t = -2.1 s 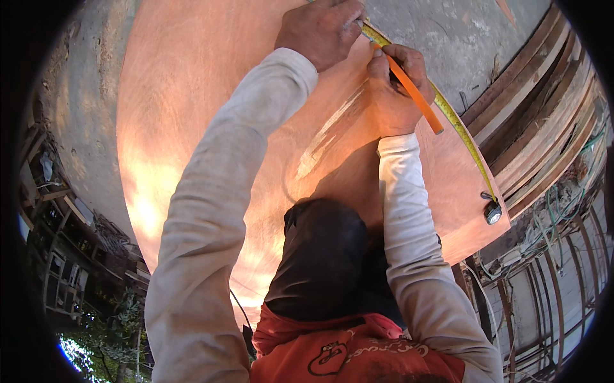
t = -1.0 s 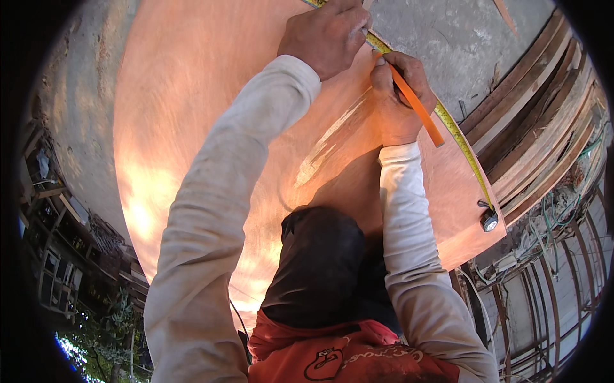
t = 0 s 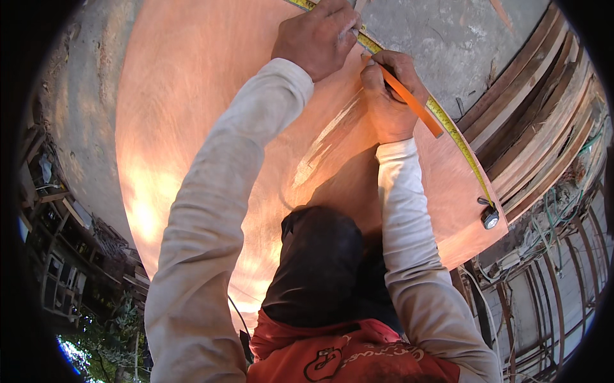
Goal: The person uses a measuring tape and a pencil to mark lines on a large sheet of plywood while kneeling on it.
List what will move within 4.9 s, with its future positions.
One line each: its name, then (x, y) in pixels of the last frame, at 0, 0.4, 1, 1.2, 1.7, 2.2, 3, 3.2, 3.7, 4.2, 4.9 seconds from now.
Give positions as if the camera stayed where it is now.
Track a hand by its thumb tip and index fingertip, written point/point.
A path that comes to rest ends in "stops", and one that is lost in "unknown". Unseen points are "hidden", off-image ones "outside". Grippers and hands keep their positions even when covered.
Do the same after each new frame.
tape measure with yellow blade: (490, 217) (495, 204) (451, 256) (398, 298) (402, 336) hidden hidden hidden hidden hidden hidden
orange carpenter pencil: (408, 97) (487, 204) (442, 257) (395, 303) (394, 338) (426, 365) outside (470, 381) (463, 380) (455, 379) hidden
left hand: (356, 29)/(353, 20) (342, 40)/(343, 33) (310, 107)/(308, 98) (363, 291)/(371, 284) (359, 339)/(377, 342) (352, 299)/(363, 292) (335, 264)/(340, 246) (326, 253)/(323, 230) (340, 242)/(329, 208) (564, 271)/(608, 183) (568, 173)/(565, 89)
right hand: (379, 65)/(380, 60) (487, 183)/(501, 176) (442, 245)/(456, 229) (391, 301)/(409, 282) (396, 343)/(409, 328) (350, 326)/(357, 320) outside outside/(478, 381) (463, 382)/(460, 378) outside/(460, 377) (469, 382)/(460, 381)

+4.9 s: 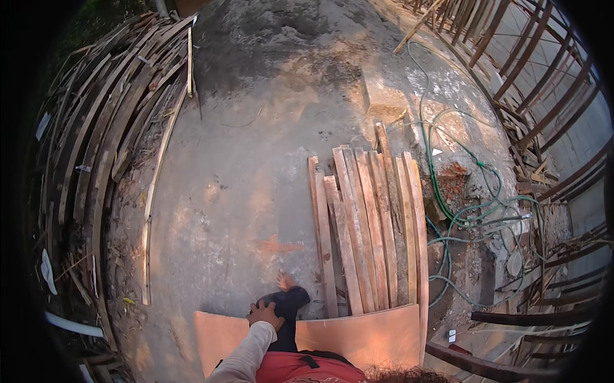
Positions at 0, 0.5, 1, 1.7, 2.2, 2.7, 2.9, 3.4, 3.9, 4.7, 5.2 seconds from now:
orange carpenter pencil: hidden hidden (233, 178) hidden hidden hidden hidden (190, 314) (210, 303) hidden hidden
left hand: (284, 320)/(272, 305) (292, 319)/(286, 308) (202, 252)/(201, 252) (303, 291)/(310, 293) (227, 334)/(235, 336) (251, 225)/(257, 220) (223, 194)/(226, 192) (243, 207)/(244, 209) (292, 195)/(292, 197) (267, 230)/(270, 230) (265, 220)/(267, 219)
right hand: (534, 369)/(534, 373) (386, 309)/(381, 310) (216, 170)/(218, 162) (193, 145)/(192, 146) (129, 264)/(128, 268) (146, 274)/(149, 273) (128, 261)/(131, 261) (193, 315)/(197, 317) (213, 296)/(216, 301) (216, 332)/(217, 332) (234, 332)/(237, 335)

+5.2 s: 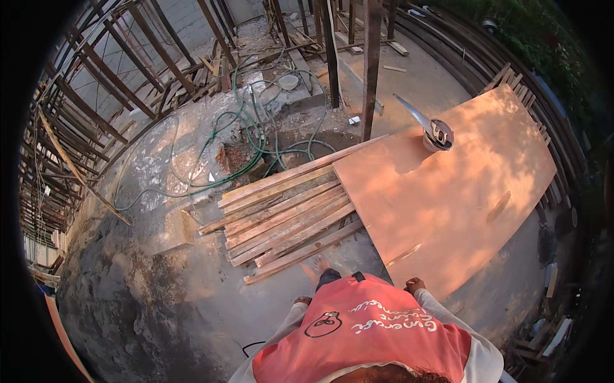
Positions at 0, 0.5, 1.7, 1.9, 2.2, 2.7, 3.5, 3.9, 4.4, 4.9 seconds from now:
orange carpenter pencil: hidden (389, 290) (422, 251) (419, 215) (441, 205) (453, 216) hidden hidden (501, 110) (485, 108)
left hand: (308, 299)/(307, 299) (279, 239)/(279, 239) (303, 228)/(303, 229) (329, 214)/(328, 214) (370, 205)/(367, 207) (391, 145)/(387, 146) (459, 106)/(455, 108) (460, 123)/(456, 126) (450, 106)/(447, 109) (432, 91)/(430, 94)
right hand: (403, 285)/(405, 282) (382, 287)/(389, 285) (421, 244)/(429, 240) (417, 215)/(425, 207) (438, 203)/(442, 199) (454, 211)/(455, 214) (503, 182)/(502, 184) (515, 150)/(513, 152) (499, 107)/(499, 109) (484, 107)/(484, 109)

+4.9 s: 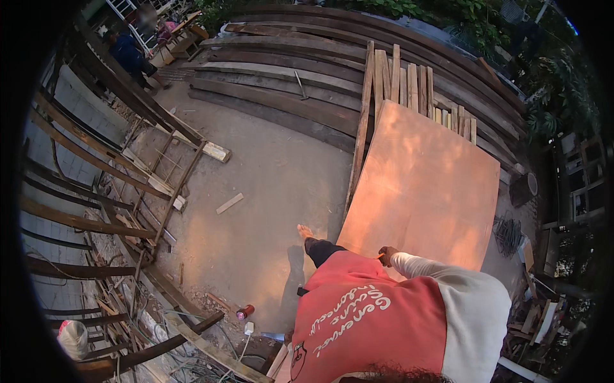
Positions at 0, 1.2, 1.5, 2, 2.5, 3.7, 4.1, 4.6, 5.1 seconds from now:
orange carpenter pencil: (380, 256) hidden hidden (285, 78) (264, 52) (267, 37) (264, 39) (261, 39) (256, 41)
left hand: (296, 311)/(296, 310) (243, 156)/(243, 157) (236, 139)/(237, 141) (246, 136)/(247, 139) (223, 108)/(222, 109) (251, 83)/(251, 87) (246, 80)/(247, 85) (246, 87)/(247, 92) (243, 99)/(245, 102)
right hand: (379, 259)/(379, 254) (321, 147)/(322, 150) (318, 106)/(319, 108) (282, 75)/(283, 79) (260, 54)/(262, 50) (265, 37)/(268, 36) (263, 39)/(266, 37) (259, 39)/(261, 39) (256, 41)/(257, 39)

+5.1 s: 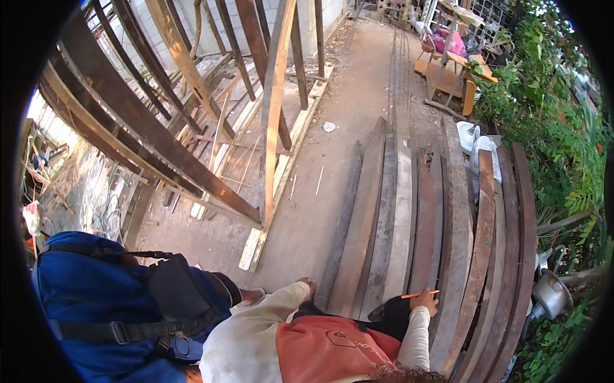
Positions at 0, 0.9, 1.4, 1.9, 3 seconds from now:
orange carpenter pencil: (420, 294) hidden hidden (382, 160) (406, 62)
left hand: (314, 283)/(313, 284) (238, 210)/(219, 214) (227, 196)/(223, 213) (286, 178)/(282, 184) (343, 72)/(342, 76)
right hand: (418, 296)/(427, 292) (373, 283)/(376, 282) (390, 253)/(391, 252) (381, 154)/(383, 155) (404, 59)/(404, 62)

